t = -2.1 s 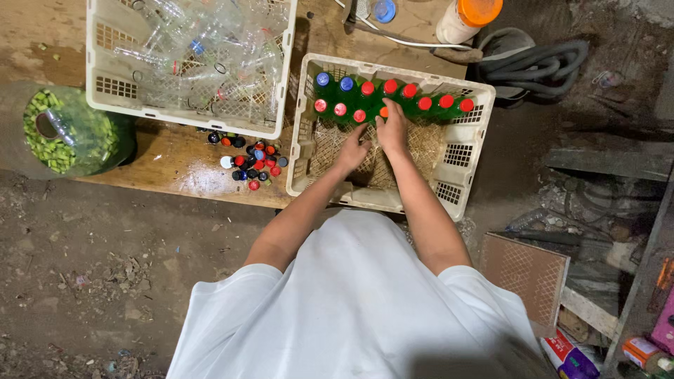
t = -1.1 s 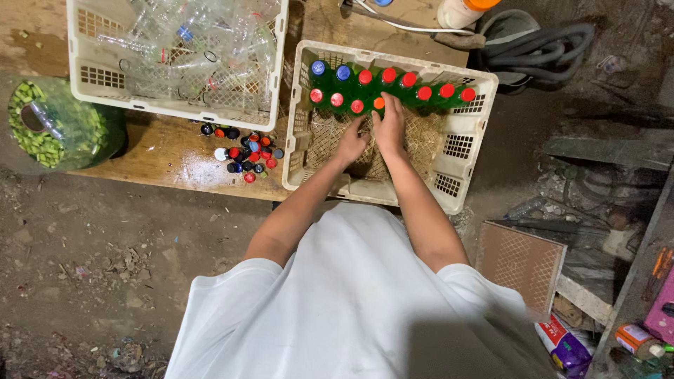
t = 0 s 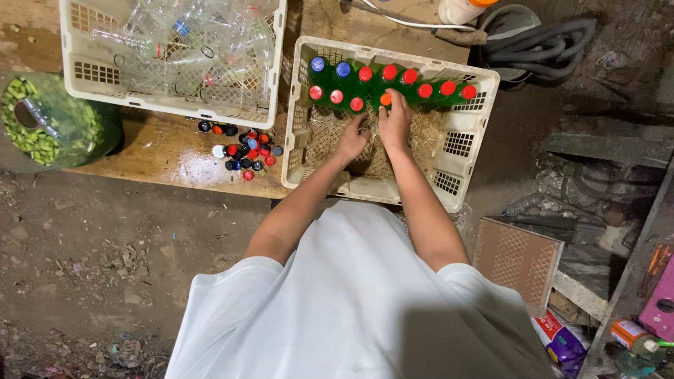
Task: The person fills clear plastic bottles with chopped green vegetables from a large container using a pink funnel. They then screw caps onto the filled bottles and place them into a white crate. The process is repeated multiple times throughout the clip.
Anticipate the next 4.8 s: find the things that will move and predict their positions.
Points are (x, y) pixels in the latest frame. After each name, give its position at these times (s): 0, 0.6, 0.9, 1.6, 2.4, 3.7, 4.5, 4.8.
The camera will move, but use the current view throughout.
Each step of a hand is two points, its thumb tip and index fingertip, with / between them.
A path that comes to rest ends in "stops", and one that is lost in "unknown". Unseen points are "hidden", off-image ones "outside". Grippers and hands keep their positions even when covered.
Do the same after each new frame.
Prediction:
green-filled bottle with orange cap: (382, 103) (385, 102) (384, 38) stops
small clear plastic bottle: hidden hidden hidden hidden hidden (167, 23) (161, 23) (151, 15)
left hand: (369, 131)/(366, 112) (369, 134)/(367, 113) (369, 135)/(371, 114) (271, 135)/(273, 120) (197, 132)/(192, 120) (138, 35)/(121, 7) (155, 28)/(133, 0) (159, 35)/outside
right hand: (381, 108)/(388, 90) (382, 110)/(401, 97) (385, 117)/(393, 111) (278, 116)/(278, 115) (189, 114)/(188, 113) (185, 40)/(185, 27) (168, 14)/(164, 15) (167, 3)/outside

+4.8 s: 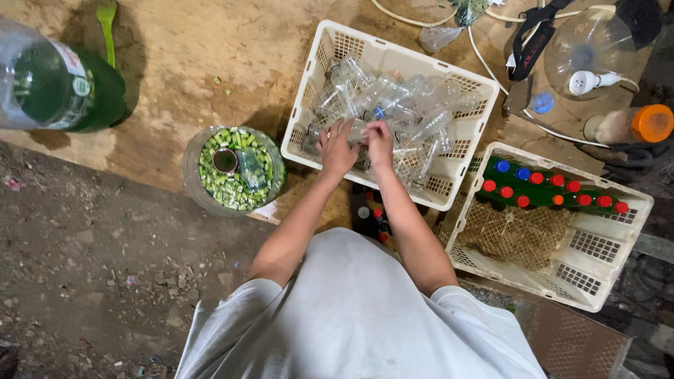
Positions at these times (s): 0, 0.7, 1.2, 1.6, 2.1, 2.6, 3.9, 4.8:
small clear plastic bottle: (353, 134) (313, 164) (215, 198) (181, 200) (176, 195) (181, 191) (185, 183) (191, 185)
pink funnel: (224, 160) (224, 160) (224, 160) (224, 160) (208, 159) (227, 146) (166, 170) (184, 169)
left hand: (354, 150)/(350, 121) (330, 169)/(306, 156) (234, 203)/(205, 193) (198, 199)/(175, 194) (192, 192)/(167, 189) (194, 188)/(169, 184) (197, 184)/(169, 174) (204, 189)/(179, 177)
right hand: (369, 128)/(367, 125) (327, 155)/(319, 146) (239, 180)/(238, 177) (223, 182)/(221, 177) (214, 175)/(207, 167) (222, 163)/(221, 159) (165, 194)/(157, 193) (175, 195)/(171, 185)

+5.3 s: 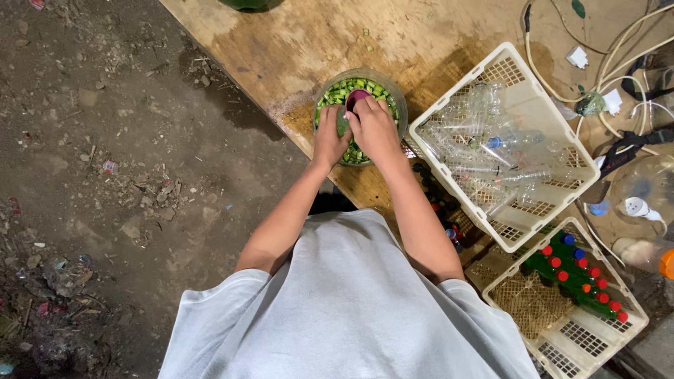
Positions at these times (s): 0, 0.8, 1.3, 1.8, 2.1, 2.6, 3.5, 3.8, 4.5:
clear cut-bottle scoop: (369, 123) (369, 123) (364, 131) (372, 116) (373, 115) (373, 120) (381, 103) (387, 108) (384, 116)
right hand: (349, 115)/(356, 112) (355, 99)/(360, 98) (370, 114)/(363, 106) (359, 124)/(383, 116) (357, 122)/(383, 114) (358, 123)/(376, 117) (381, 109)/(388, 101) (388, 101)/(392, 95) (385, 113)/(387, 107)

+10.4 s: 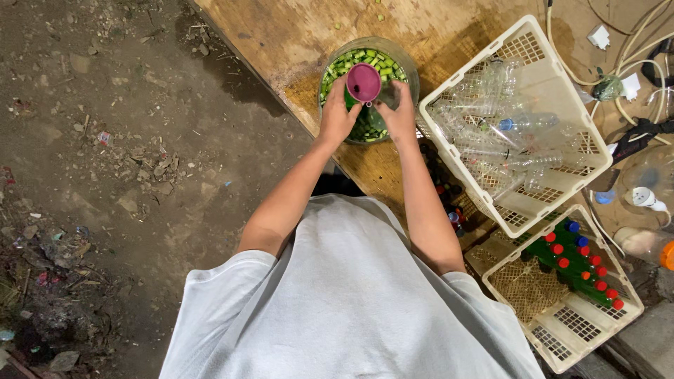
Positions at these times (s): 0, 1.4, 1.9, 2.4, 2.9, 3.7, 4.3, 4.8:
small clear plastic bottle: (351, 99) (353, 93) (360, 97) (396, 141) (434, 201) (430, 196) stops
pink funnel: (363, 82) (378, 82) (346, 71) stops
clear cut-bottle scoop: (385, 103) (371, 101) stops
left hand: (361, 103)/(347, 73) (356, 106)/(347, 76) (368, 107)/(361, 81) (401, 151)/(405, 126) (434, 212)/(447, 191) (430, 205)/(438, 185) stops
right hand: (375, 102)/(390, 81) (369, 101)/(405, 73) (385, 111)/(401, 92) (410, 163)/(415, 154) (426, 222)/(426, 220) (420, 210)/(426, 196) (423, 202)/(425, 197) (427, 199)/(430, 197)

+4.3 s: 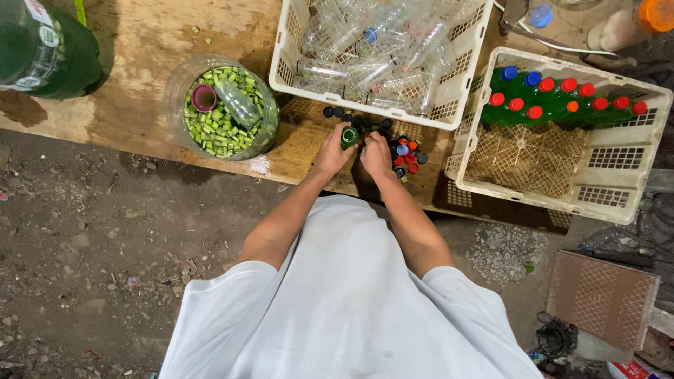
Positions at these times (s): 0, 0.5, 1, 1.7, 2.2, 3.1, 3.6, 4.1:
small clear plastic bottle: (348, 138) (343, 139) (343, 140) (343, 146) (341, 146) (345, 149) (353, 152) (355, 155)
orange bottle cap: hidden hidden hidden (348, 143) (347, 140) (372, 147) hidden hidden
left hand: (355, 146)/(348, 123) (350, 146)/(343, 123) (350, 147)/(344, 123) (345, 154)/(345, 130) (347, 154)/(345, 127) (348, 158)/(348, 134) (357, 161)/(358, 137) (358, 162)/(358, 139)
right hand: (367, 149)/(366, 143) (368, 143)/(368, 139) (367, 135)/(368, 130) (350, 143)/(349, 137) (346, 145)/(346, 132) (376, 147)/(378, 140) (388, 168)/(388, 163) (371, 175)/(367, 163)

